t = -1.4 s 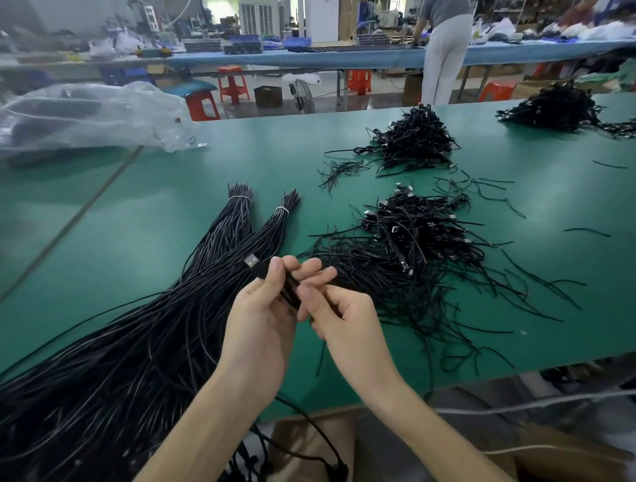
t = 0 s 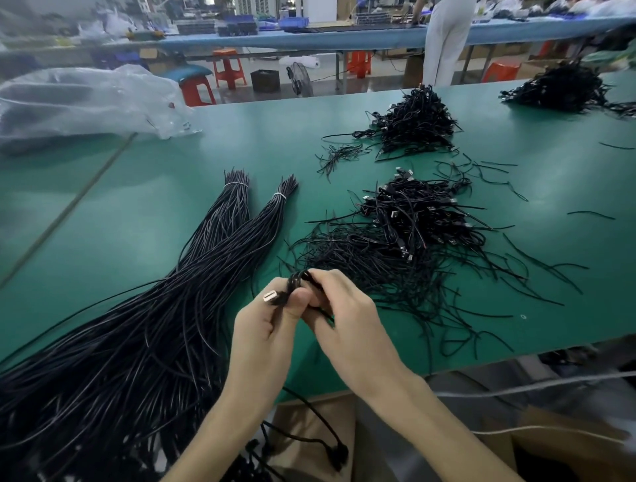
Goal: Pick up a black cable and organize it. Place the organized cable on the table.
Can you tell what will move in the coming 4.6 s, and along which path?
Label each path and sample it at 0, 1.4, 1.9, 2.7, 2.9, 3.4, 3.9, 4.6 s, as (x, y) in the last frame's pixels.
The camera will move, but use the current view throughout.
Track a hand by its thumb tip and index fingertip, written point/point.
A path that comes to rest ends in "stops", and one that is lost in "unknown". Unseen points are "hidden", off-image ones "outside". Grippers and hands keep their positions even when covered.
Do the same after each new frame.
black USB cable: (297, 285) (288, 269) (286, 268) (284, 270) (286, 270) (307, 280) (314, 287) (305, 293)
thin black twist tie: hidden hidden hidden hidden (352, 266) (303, 291) (305, 299) hidden
left hand: (305, 286)/(318, 300) (280, 265)/(282, 294) (276, 269)/(286, 294) (275, 271)/(287, 295) (277, 270)/(287, 296) (300, 277)/(306, 307) (303, 279)/(301, 315) (294, 284)/(291, 322)
right hand: (299, 303)/(298, 277) (368, 260)/(386, 233) (364, 269)/(365, 271) (356, 276)/(360, 275) (351, 266)/(355, 267) (303, 291)/(325, 288) (303, 302)/(318, 292) (285, 313)/(289, 278)

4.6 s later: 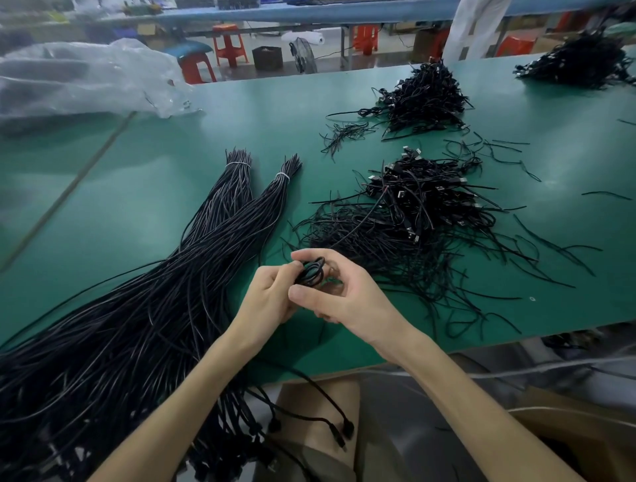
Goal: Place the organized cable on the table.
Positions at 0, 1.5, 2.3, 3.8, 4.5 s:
black USB cable: (310, 272) (310, 282) (310, 279) (323, 279) (344, 269)
thin black twist tie: hidden hidden (317, 279) (335, 268) (347, 270)
left hand: (298, 264)/(296, 301) (299, 269)/(291, 304) (299, 252)/(304, 311) (329, 250)/(302, 283) (333, 280)/(331, 282)
right hand: (290, 291)/(293, 257) (299, 298)/(303, 276) (320, 282)/(328, 291) (346, 265)/(349, 279) (357, 273)/(357, 282)

